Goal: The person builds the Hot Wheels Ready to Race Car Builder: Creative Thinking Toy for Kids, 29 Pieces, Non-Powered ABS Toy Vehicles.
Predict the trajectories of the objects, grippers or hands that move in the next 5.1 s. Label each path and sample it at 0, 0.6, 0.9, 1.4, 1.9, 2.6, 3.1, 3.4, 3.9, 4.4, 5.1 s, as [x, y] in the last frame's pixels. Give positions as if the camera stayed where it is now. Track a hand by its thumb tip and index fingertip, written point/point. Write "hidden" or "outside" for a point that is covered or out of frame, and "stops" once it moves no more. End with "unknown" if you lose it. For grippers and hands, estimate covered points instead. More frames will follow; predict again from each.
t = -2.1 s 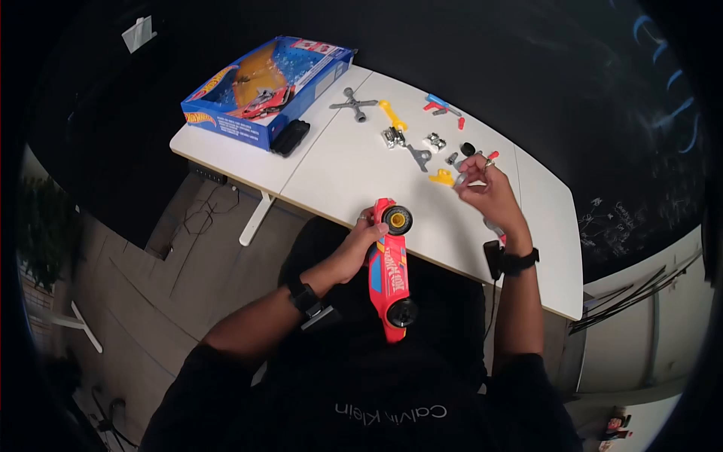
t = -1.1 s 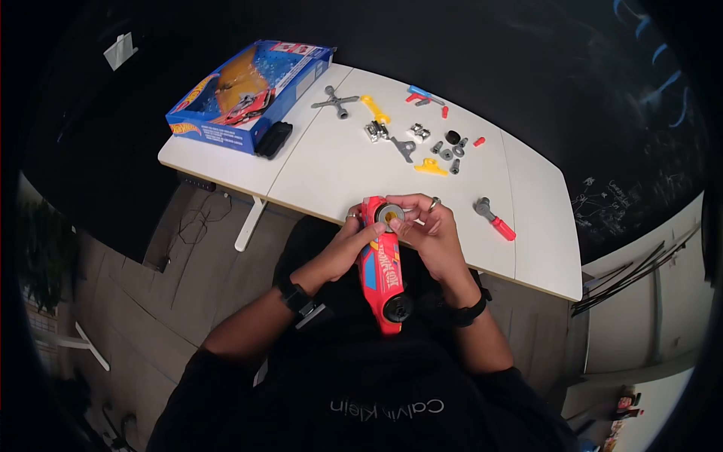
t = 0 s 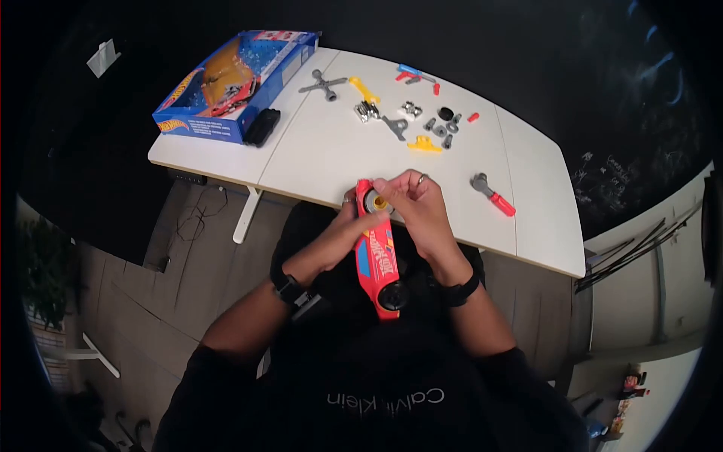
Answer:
gray hubcap ring: [378, 202] [377, 198] [379, 196] [380, 195] [383, 194] [386, 197] [387, 198] [387, 199] [386, 202] [398, 208] [402, 210]
gray toy bolt: [447, 141] [447, 141] [447, 141] [449, 144] [377, 189] [381, 193] [388, 197] [390, 197] [394, 203] [400, 208] [410, 216]
left hand: [381, 206]/[374, 187] [367, 191]/[365, 188] [369, 189]/[365, 186] [370, 190]/[366, 187] [373, 192]/[365, 189] [377, 199]/[371, 189] [379, 201]/[375, 193] [379, 201]/[374, 190] [388, 216]/[378, 193] [397, 244]/[382, 195] [398, 243]/[386, 196]
right hand: [377, 185]/[384, 189] [438, 149]/[448, 151] [464, 151]/[467, 140] [452, 152]/[455, 147] [408, 202]/[399, 186] [387, 207]/[399, 197] [408, 202]/[403, 189] [399, 208]/[394, 192] [412, 215]/[401, 205] [392, 223]/[411, 221] [405, 221]/[415, 223]

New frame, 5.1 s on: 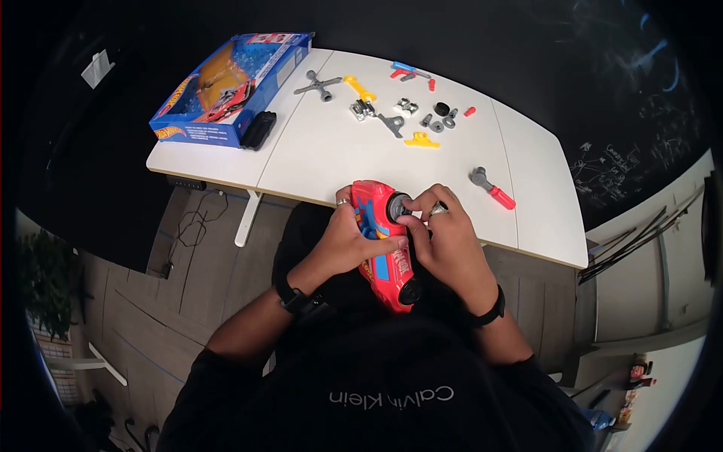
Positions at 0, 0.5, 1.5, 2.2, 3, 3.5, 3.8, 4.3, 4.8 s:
red and yellow toy car: [384, 247] [383, 246] [317, 254] [325, 210] [338, 225] [330, 225] [336, 232] [352, 265] [350, 264]
gray hubcap ring: [400, 207] [402, 206] [282, 225] hidden hidden hidden hidden hidden hidden
black toy wheel: [442, 108] [442, 108] [442, 108] [442, 108] [442, 108] [441, 100] [380, 98] [333, 198] [330, 196]
gray toy bolt: [406, 211] [409, 208] [280, 229] hidden hidden hidden hidden hidden hidden
left hand: [397, 239]/[383, 193] [401, 240]/[394, 206] [305, 250]/[295, 185] [290, 198]/[337, 191] [298, 190]/[345, 195] [266, 183]/[332, 179] [282, 178]/[336, 185] [308, 187]/[349, 182] [300, 198]/[355, 192]
right hand: [403, 218]/[413, 219] [399, 212]/[419, 215] [352, 259]/[334, 239] [375, 243]/[369, 211] [454, 111]/[451, 99] [441, 107]/[438, 92] [383, 116]/[370, 88] [344, 224]/[318, 180] [337, 226]/[329, 174]

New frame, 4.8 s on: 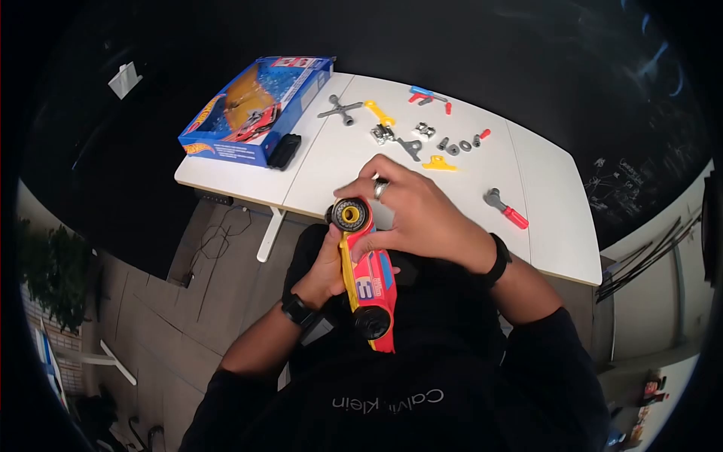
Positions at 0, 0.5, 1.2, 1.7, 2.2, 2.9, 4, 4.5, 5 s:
red and yellow toy car: [368, 278] [366, 266] [367, 264] [369, 271] [367, 270] [368, 274] [367, 262] stops
gray hubcap ring: [464, 146] [446, 144] [396, 142] [354, 213] [354, 209] hidden [362, 209] [365, 211] [368, 213]
gray toy bolt: [443, 144] [443, 144] [443, 144] [443, 144] [443, 144] [443, 144] [412, 127] [378, 213] [369, 215]
left hand: [324, 217]/[374, 212] [326, 220]/[371, 217] [329, 214]/[372, 220] [339, 216]/[375, 214] [346, 219]/[369, 212] [352, 227]/[367, 213] [340, 216]/[367, 215] [348, 218]/[370, 215] [353, 221]/[369, 211]
right hand: [357, 242]/[350, 195] [466, 145]/[460, 132] [404, 159]/[413, 144] [368, 226]/[344, 195] [352, 229]/[371, 196] [357, 207]/[380, 224] [419, 132]/[423, 120] [402, 216]/[393, 206] [387, 211]/[400, 201]

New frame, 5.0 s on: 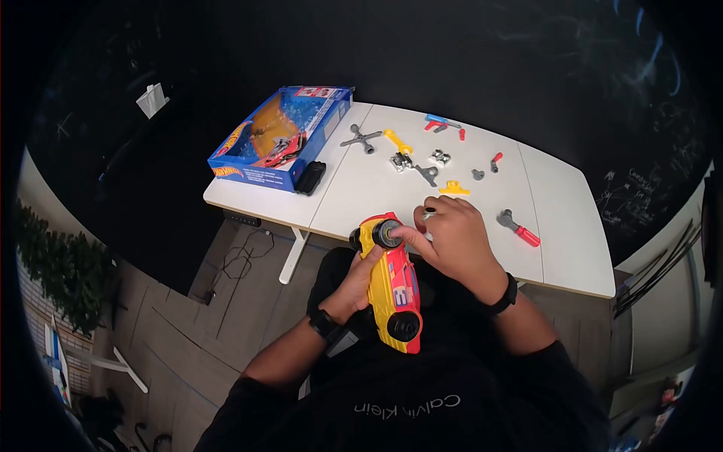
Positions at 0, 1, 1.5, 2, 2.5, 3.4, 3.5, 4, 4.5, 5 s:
red and yellow toy car: [392, 282] [395, 285] [398, 285] [402, 282] [390, 256] [370, 235] [370, 235] [375, 235] [369, 232] [363, 232]
gray hubcap ring: [390, 234] [392, 235] [398, 236] [416, 233] [382, 200] hidden hidden hidden hidden hidden
black toy wheel: [385, 234] [388, 236] [393, 235] [410, 233] [377, 204] hidden hidden hidden hidden hidden
gray toy bolt: [392, 234] [399, 235] [408, 235] [425, 233] hidden hidden hidden hidden hidden hidden
chrome toy engine: [441, 157] [441, 157] [441, 157] [441, 157] [441, 157] [441, 157] [441, 157] [441, 157] [441, 154] [421, 194]
left hand: [376, 241]/[391, 233] [379, 240]/[395, 235] [387, 243]/[398, 238] [402, 255]/[402, 240] [370, 228]/[379, 221] [340, 221]/[371, 215] [340, 221]/[370, 215] [362, 226]/[375, 223] [361, 227]/[372, 221] [351, 224]/[367, 216]
right hand: [408, 230]/[419, 222] [412, 247]/[405, 224] [417, 242]/[413, 233] [429, 237]/[431, 231] [413, 285]/[410, 255] [453, 236]/[465, 227] [478, 219]/[489, 212] [459, 165]/[453, 145] [440, 160]/[438, 150] [413, 208]/[414, 176]

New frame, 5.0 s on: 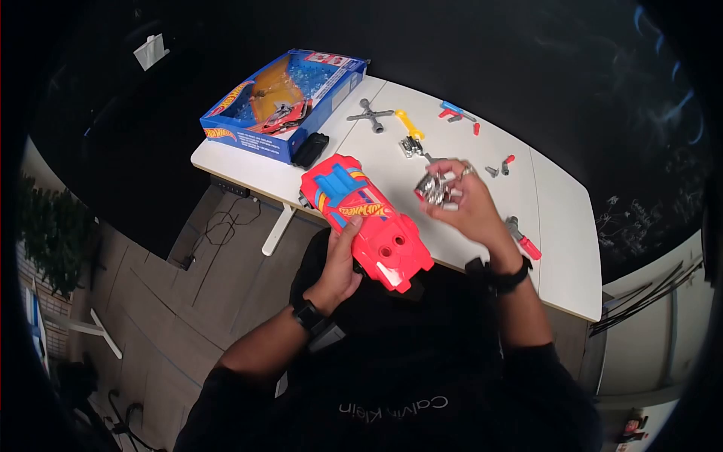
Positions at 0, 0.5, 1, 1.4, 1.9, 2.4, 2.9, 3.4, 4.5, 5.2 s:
red and yellow toy car: [365, 221] [347, 217] [349, 217] [355, 217] [357, 217] [360, 215] [364, 216] [365, 216] hidden [371, 225]
chrome toy engine: [435, 190] [398, 247] [399, 247] [396, 238] [382, 236] [388, 241] [390, 241] [391, 242] hidden [401, 255]
short gray toy screw: [505, 168] [505, 168] [505, 168] [505, 168] [505, 168] [505, 168] [505, 168] [497, 157] [401, 239] hidden
left hand: [353, 212]/[371, 204] [346, 218]/[358, 205] [348, 220]/[356, 203] [375, 230]/[370, 206] [359, 223]/[350, 204] [368, 231]/[348, 206] stops
right hand: [425, 204]/[432, 169] [383, 264]/[408, 229] [392, 260]/[417, 245] [384, 258]/[413, 232] [486, 169]/[497, 163] [509, 159]/[509, 157] [515, 163]/[517, 158] [497, 161]/[495, 154] [415, 236]/[438, 238] [417, 251]/[430, 240]

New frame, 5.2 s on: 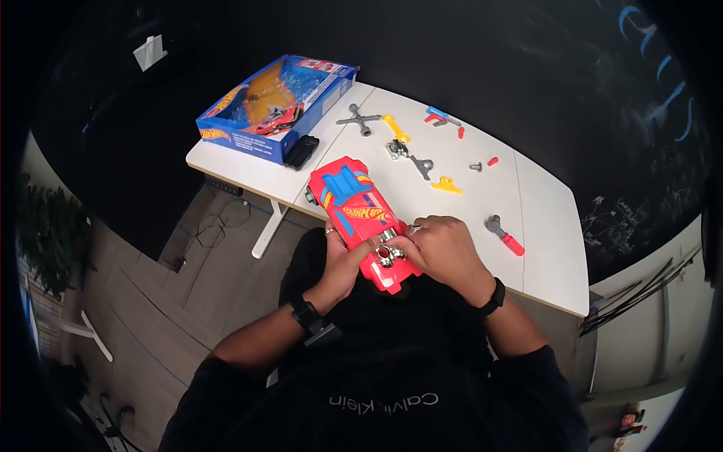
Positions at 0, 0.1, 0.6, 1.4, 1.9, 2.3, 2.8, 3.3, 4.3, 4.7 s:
red and yellow toy car: [360, 220] [360, 221] [377, 225] [385, 216] [355, 199] [357, 178] [363, 158] [370, 155] [364, 165] [374, 165]
gray hubcap ring: [311, 195] [312, 195] [320, 193] [333, 191] [301, 187] [306, 167] [313, 141] [320, 139] [311, 149] [323, 145]
chrome toy engine: [389, 247] [388, 250] [400, 263] [413, 260] [392, 235] [395, 211] [396, 185] [403, 181] [397, 192] [406, 195]
short gray toy screw: hidden hidden hidden [421, 261] [399, 240] [403, 213] [407, 180] [413, 175] hidden hidden
short gray toy screw: [441, 123] [441, 123] [441, 123] [441, 123] [441, 123] [431, 139] [404, 185] [409, 181] [404, 196] [410, 201]
left hand: [374, 234]/[353, 211] [375, 235]/[355, 211] [391, 253]/[371, 219] [403, 252]/[373, 211] [380, 237]/[342, 195] [383, 212]/[348, 176] [380, 176]/[353, 149] [389, 173]/[359, 150] [380, 184]/[352, 157] [392, 186]/[364, 158]
right hand: [403, 244]/[415, 235] [401, 249]/[407, 240] [418, 277]/[426, 267] [450, 233]/[470, 224] [447, 118]/[441, 116] [448, 116]/[445, 116] [418, 192]/[418, 186] [427, 185]/[427, 186] [411, 199]/[413, 195] [423, 199]/[417, 190]

